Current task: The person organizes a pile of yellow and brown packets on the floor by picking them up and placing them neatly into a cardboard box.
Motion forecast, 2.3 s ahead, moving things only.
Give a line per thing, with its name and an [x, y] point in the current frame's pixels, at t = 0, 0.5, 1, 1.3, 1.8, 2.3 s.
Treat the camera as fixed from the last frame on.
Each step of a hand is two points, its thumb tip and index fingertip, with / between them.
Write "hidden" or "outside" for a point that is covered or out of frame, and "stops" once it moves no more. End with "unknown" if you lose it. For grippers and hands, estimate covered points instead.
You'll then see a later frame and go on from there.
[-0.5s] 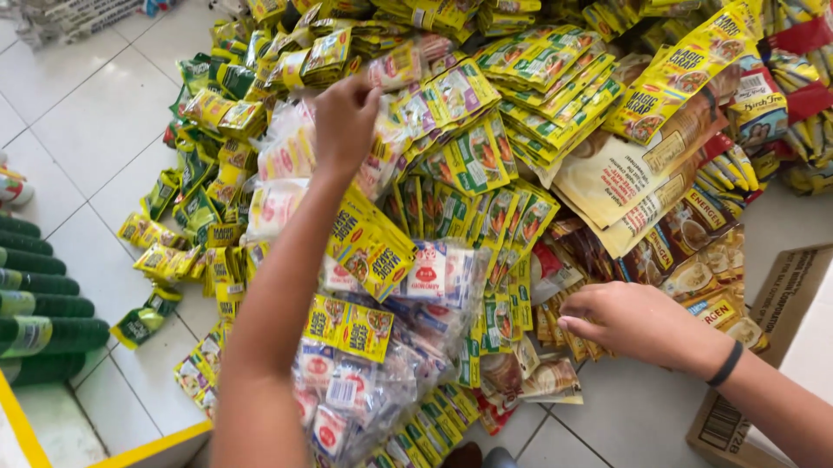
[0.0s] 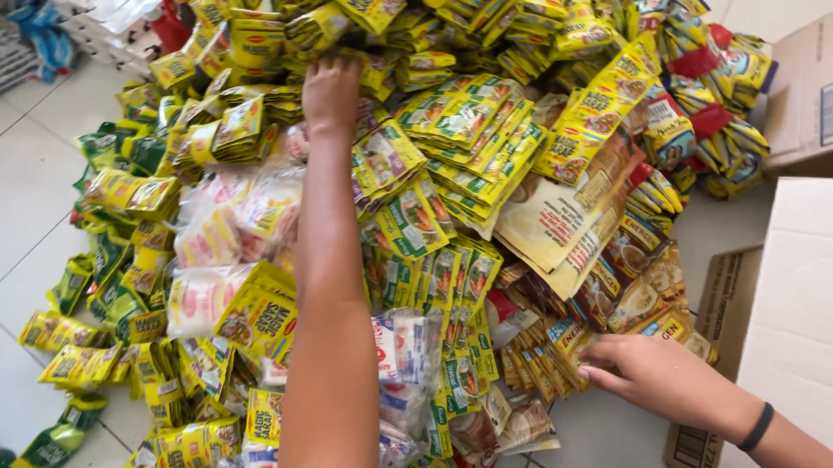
yellow Magic Sarap packet bundle: [351, 68] [417, 71] [505, 248] [524, 283] [555, 266] [547, 260]
left hand: [345, 82]/[351, 60] [390, 103]/[401, 70] [431, 254]/[393, 223] [437, 230]/[478, 237] [497, 232]/[495, 227] [502, 221]/[499, 221]
right hand: [584, 371]/[581, 359] [550, 287]/[534, 266] [549, 260]/[547, 213] [576, 268]/[564, 216] [599, 240]/[574, 225] [601, 232]/[572, 227]

